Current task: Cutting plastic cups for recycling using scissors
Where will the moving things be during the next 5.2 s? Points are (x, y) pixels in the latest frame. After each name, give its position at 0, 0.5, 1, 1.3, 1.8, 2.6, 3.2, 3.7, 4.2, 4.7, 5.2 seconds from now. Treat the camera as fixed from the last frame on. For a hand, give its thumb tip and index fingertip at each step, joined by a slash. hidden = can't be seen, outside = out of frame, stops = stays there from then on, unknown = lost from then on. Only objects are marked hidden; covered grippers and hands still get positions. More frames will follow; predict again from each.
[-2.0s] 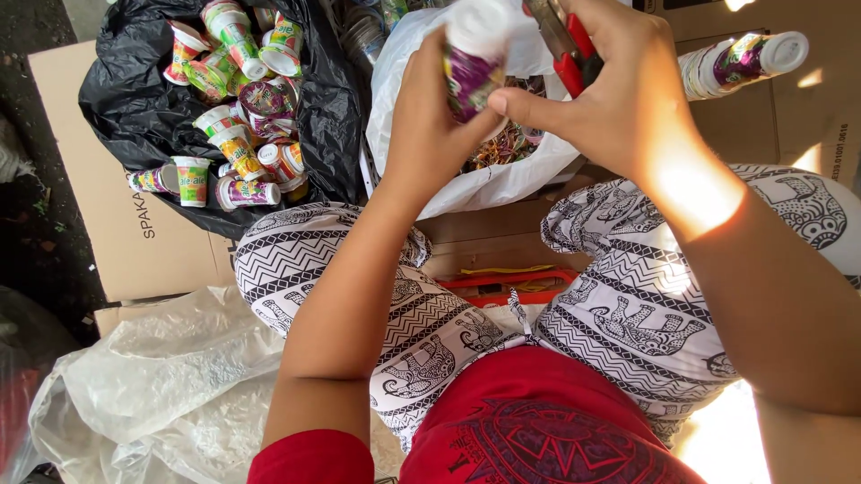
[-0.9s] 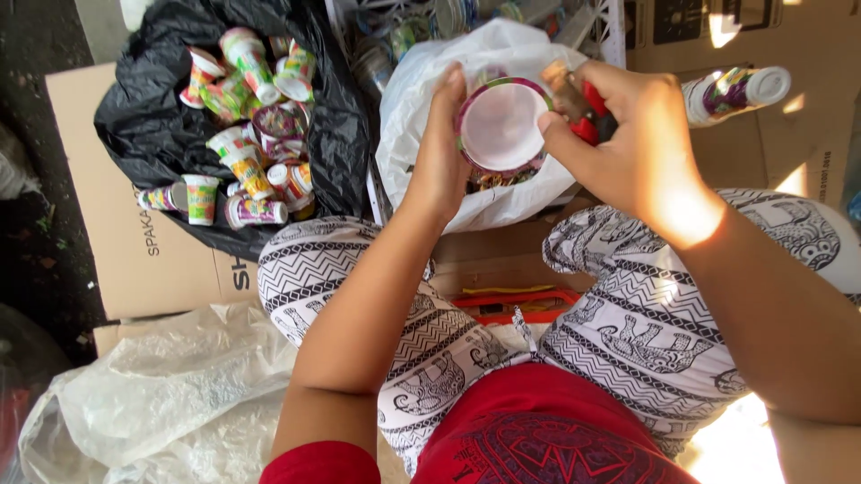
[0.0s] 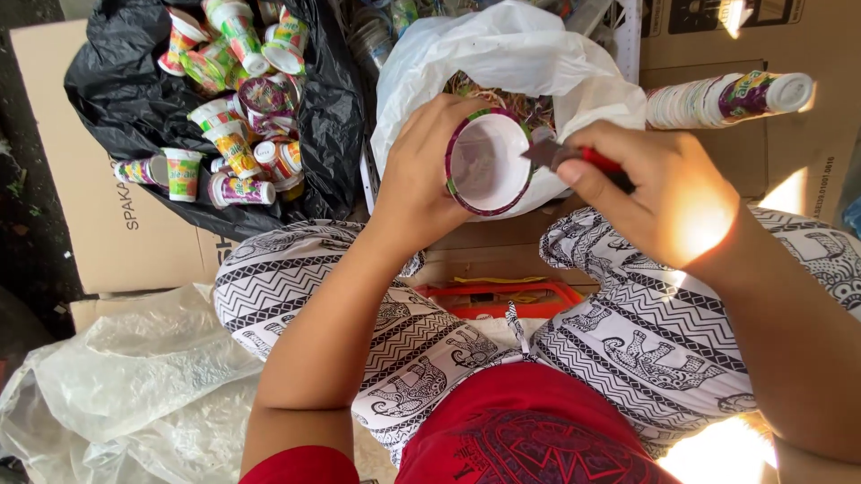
purple plastic cup: (487, 163) (475, 170) (482, 171) (486, 175) (482, 169) (482, 153) (488, 157) (486, 158) (478, 144) (418, 116) (467, 144)
red and black utility knife: (592, 160) (554, 183) (577, 173) (570, 176) (584, 169) (580, 170) (565, 174) (558, 186) (585, 146) (597, 131) (591, 138)
left hand: (496, 183)/(488, 108) (490, 181)/(470, 116) (490, 170)/(474, 118) (487, 166)/(477, 119) (479, 166)/(473, 115) (470, 166)/(462, 103) (476, 171)/(468, 108) (477, 172)/(470, 109) (473, 156)/(455, 97) (447, 141)/(376, 72) (476, 156)/(447, 94)
right hand: (570, 171)/(573, 170) (535, 195)/(539, 183) (529, 203)/(540, 180) (535, 192)/(542, 187) (539, 192)/(540, 179) (541, 189)/(541, 186) (529, 197)/(535, 185) (537, 199)/(538, 180) (553, 143)/(560, 127) (564, 137)/(588, 145) (560, 154)/(562, 120)

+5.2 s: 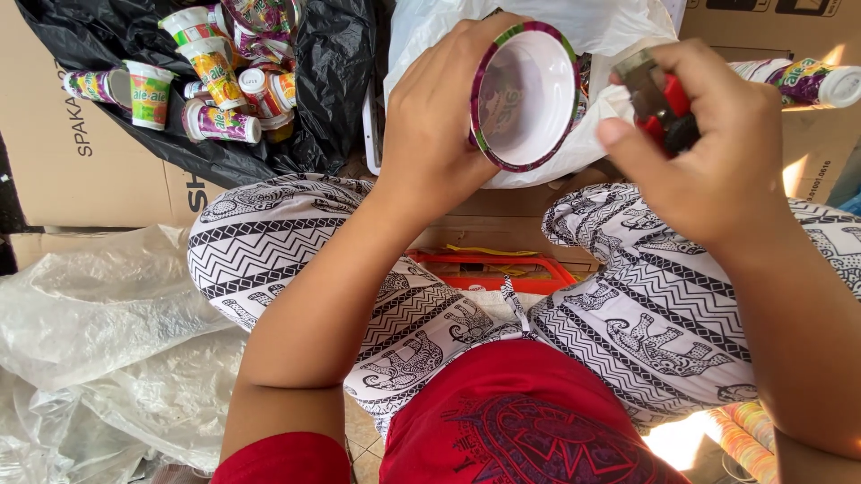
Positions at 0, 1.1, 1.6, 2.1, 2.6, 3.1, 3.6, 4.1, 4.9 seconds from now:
purple plastic cup: (523, 97) (536, 115) (520, 89) (517, 103) (506, 106) (504, 100) (512, 95) stops
red and black utility knife: (663, 108) (629, 160) (618, 130) (633, 122) (613, 134) (612, 133) (625, 123) (636, 126) (611, 128)
left hand: (525, 114)/(519, 27) (562, 162)/(536, 38) (538, 108)/(492, 35) (529, 110)/(513, 30) (532, 113)/(499, 37) (535, 111)/(494, 31) (543, 102)/(501, 24) (543, 104)/(503, 28) (535, 103)/(500, 27)
right hand: (624, 122)/(629, 83) (657, 121)/(601, 148) (607, 123)/(601, 121) (599, 122)/(609, 118) (580, 133)/(582, 133) (575, 128)/(576, 142) (591, 118)/(588, 130) (598, 123)/(610, 120) (584, 127)/(596, 137)

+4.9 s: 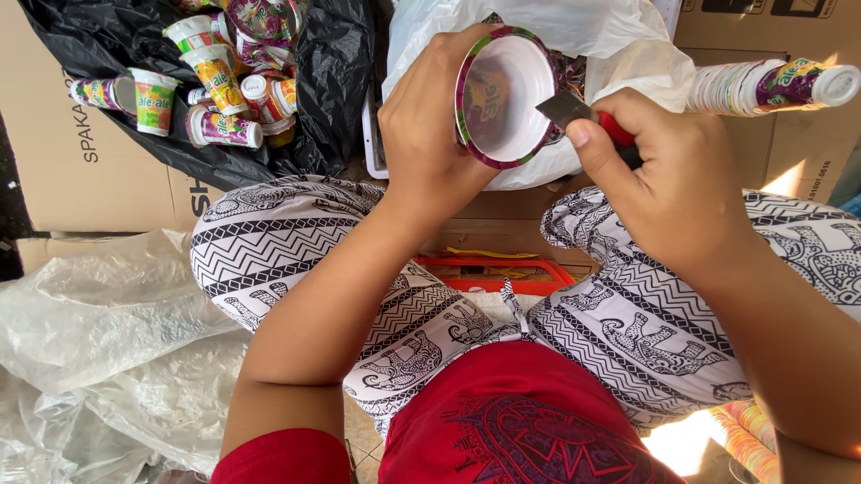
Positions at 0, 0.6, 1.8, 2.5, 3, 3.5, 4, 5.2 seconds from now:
purple plastic cup: (506, 97) (497, 87) (500, 68) (520, 65) (541, 93) (549, 105) (539, 90) (526, 87)
red and black utility knife: (608, 129) (596, 123) (592, 121) (643, 109) (630, 126) (633, 136) (635, 132) (689, 108)
left hand: (532, 105)/(496, 29) (531, 102)/(488, 24) (528, 87)/(480, 11) (537, 89)/(498, 8) (550, 105)/(537, 34) (558, 119)/(550, 44) (558, 113)/(536, 35) (579, 150)/(511, 4)
right hand: (581, 127)/(593, 138) (567, 128)/(576, 131) (564, 119)/(565, 125) (587, 124)/(608, 78) (589, 149)/(576, 120) (590, 149)/(595, 123) (592, 151)/(601, 111) (616, 112)/(633, 70)

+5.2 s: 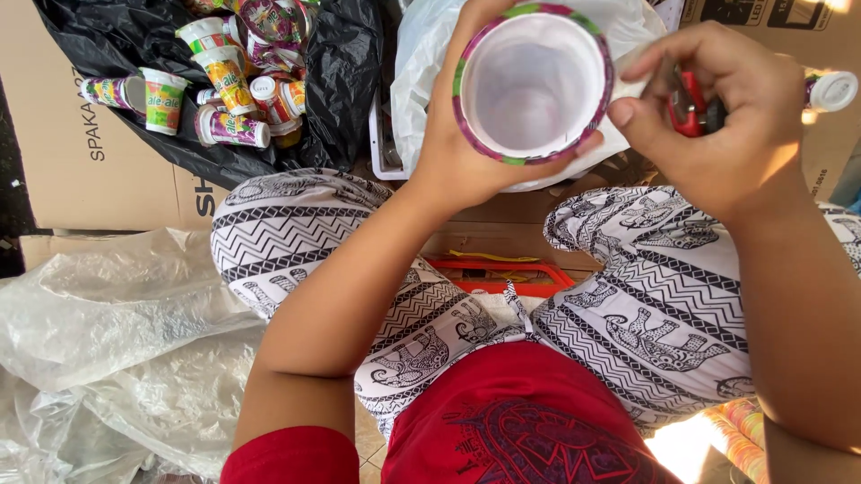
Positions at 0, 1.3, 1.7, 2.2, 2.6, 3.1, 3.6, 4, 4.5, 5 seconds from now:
purple plastic cup: (531, 85) outside (808, 108) (800, 109) (842, 99) stops
red and black utility knife: (690, 105) outside outside outside (817, 80) (740, 78) (750, 65) (758, 54) (736, 72) (842, 109)
purple plastic cup: (237, 123) (237, 123) (237, 123) (237, 123) (237, 123) (237, 123) (233, 145) (252, 136) (432, 119) (751, 136)
left hand: (584, 144)/outside (676, 12)/outside (563, 20)/outside (519, 13)/outside (658, 95)/(670, 42) (461, 157)/(461, 131) (234, 124)/(231, 169) (250, 125)/(241, 163) (501, 150)/(446, 37) (678, 108)/(680, 39)
right hand: (620, 109)/(636, 68) outside (825, 117)/outside (812, 117)/outside unknown

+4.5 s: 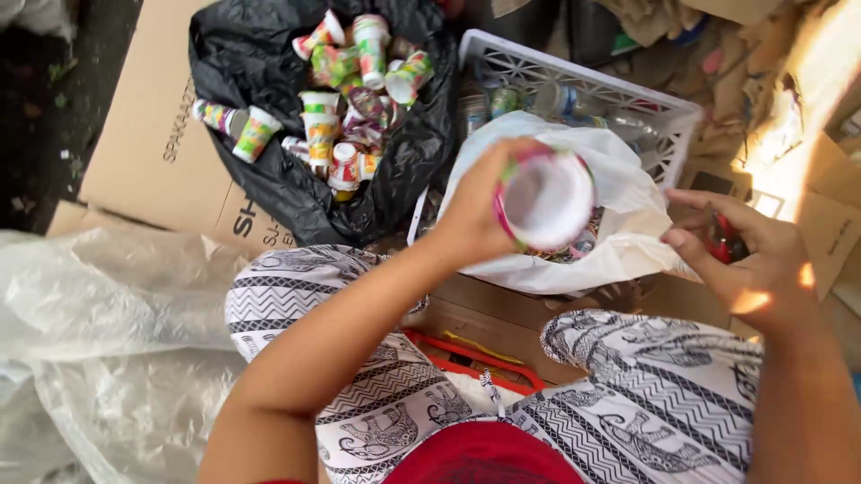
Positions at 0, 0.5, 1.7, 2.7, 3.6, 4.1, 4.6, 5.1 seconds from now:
red and black utility knife: (724, 238) (788, 278) (730, 263) (732, 282) (694, 253) (681, 259) (679, 255) (674, 251)
purple plastic cup: (542, 198) (727, 258) (700, 194) (681, 207) (628, 251) (626, 257) (624, 245) (622, 238)
left hand: (552, 237)/(542, 152) (685, 247)/(697, 203) (625, 173)/(670, 180) (643, 250)/(676, 129) (595, 290)/(596, 247) (591, 300)/(599, 257) (590, 289)/(600, 240) (587, 276)/(605, 225)
right hand: (672, 244)/(676, 199) (723, 253)/(740, 244) (703, 228)/(710, 232) (704, 263)/(690, 243) (657, 248)/(673, 234) (646, 248)/(668, 240) (651, 244)/(669, 238) (644, 236)/(664, 231)

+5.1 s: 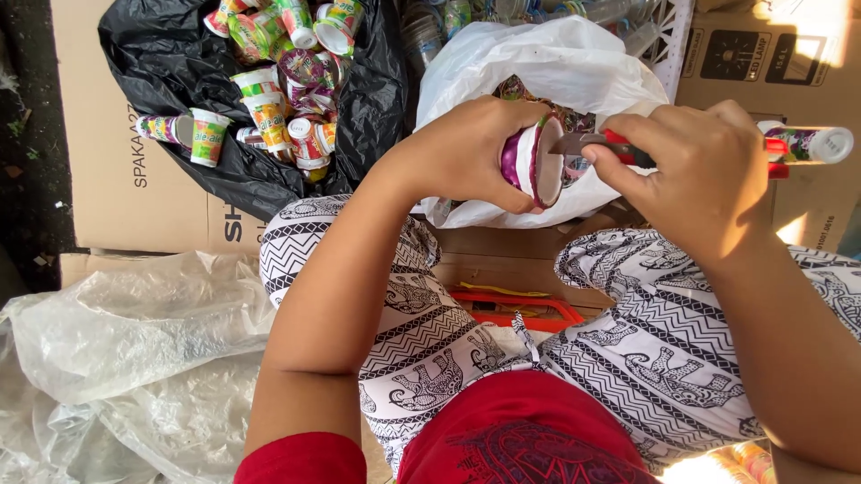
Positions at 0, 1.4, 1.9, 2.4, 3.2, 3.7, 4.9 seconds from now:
red and black utility knife: (630, 149) (645, 150) (634, 149) (671, 126) (659, 138) (678, 101) (645, 137)
purple plastic cup: (531, 160) (541, 148) (548, 147) (549, 142) (565, 124) (560, 120) (541, 119)
left hand: (531, 208)/(539, 144) (532, 198)/(559, 119) (541, 188)/(563, 118) (542, 191)/(565, 107) (564, 174)/(580, 83) (556, 166)/(574, 74) (539, 151)/(560, 75)
right hand: (593, 142)/(614, 129) (612, 137)/(632, 130) (600, 133)/(623, 125) (619, 119)/(642, 101) (610, 140)/(614, 145) (626, 123)/(643, 95) (603, 144)/(618, 101)

